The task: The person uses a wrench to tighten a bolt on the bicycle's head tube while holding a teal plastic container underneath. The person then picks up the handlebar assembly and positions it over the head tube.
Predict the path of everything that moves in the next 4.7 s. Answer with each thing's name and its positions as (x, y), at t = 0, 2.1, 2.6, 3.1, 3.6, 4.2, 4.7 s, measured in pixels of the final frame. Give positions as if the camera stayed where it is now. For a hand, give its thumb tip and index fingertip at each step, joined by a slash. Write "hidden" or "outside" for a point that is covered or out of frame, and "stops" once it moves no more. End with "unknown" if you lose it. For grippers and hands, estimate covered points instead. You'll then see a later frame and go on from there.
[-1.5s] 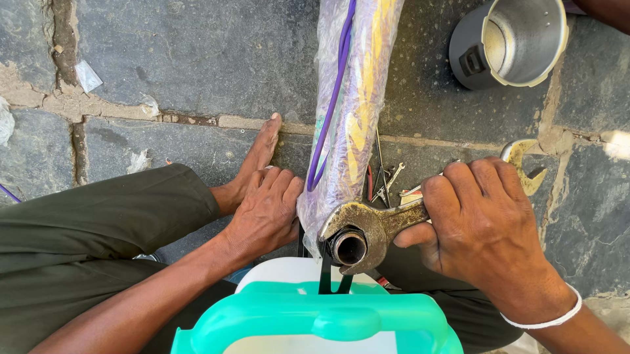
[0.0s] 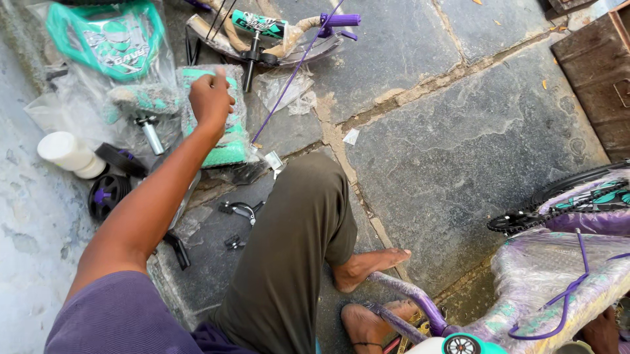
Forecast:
handlebar assembly with teal pad and purple grips: (259, 34) outside (581, 121) outside outside outside outside
left hand: (224, 68)/(228, 88) outside (531, 142)/(507, 211) outside outside (497, 347)/(562, 336) (499, 346)/(555, 343)

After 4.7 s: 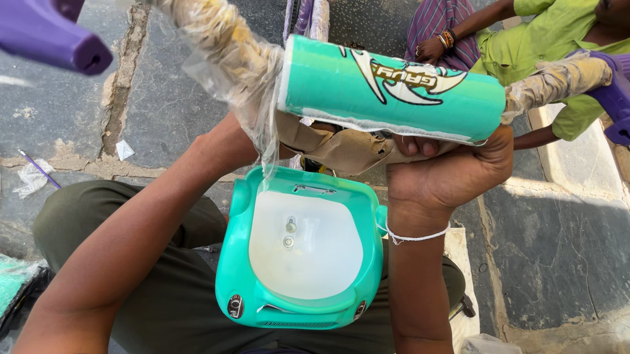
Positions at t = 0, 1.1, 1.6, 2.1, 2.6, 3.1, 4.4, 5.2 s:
handlebar assembly with teal pad and purple grips: (386, 106) (369, 137) (377, 136) (376, 148) (379, 147) (369, 151) (364, 151) (369, 154)
left hand: (302, 142)/(309, 103) (298, 141)/(307, 104) (301, 138)/(310, 99) (297, 142)/(307, 116) (295, 144)/(300, 117) (291, 152)/(300, 130) (292, 156)/(302, 127) (292, 160)/(304, 127)
right hand: (486, 114)/(461, 125) (442, 155)/(430, 135) (366, 125)/(362, 99) (332, 125)/(336, 110) (334, 132)/(332, 117) (335, 127)/(331, 110) (329, 128)/(331, 113) (337, 134)/(336, 119)

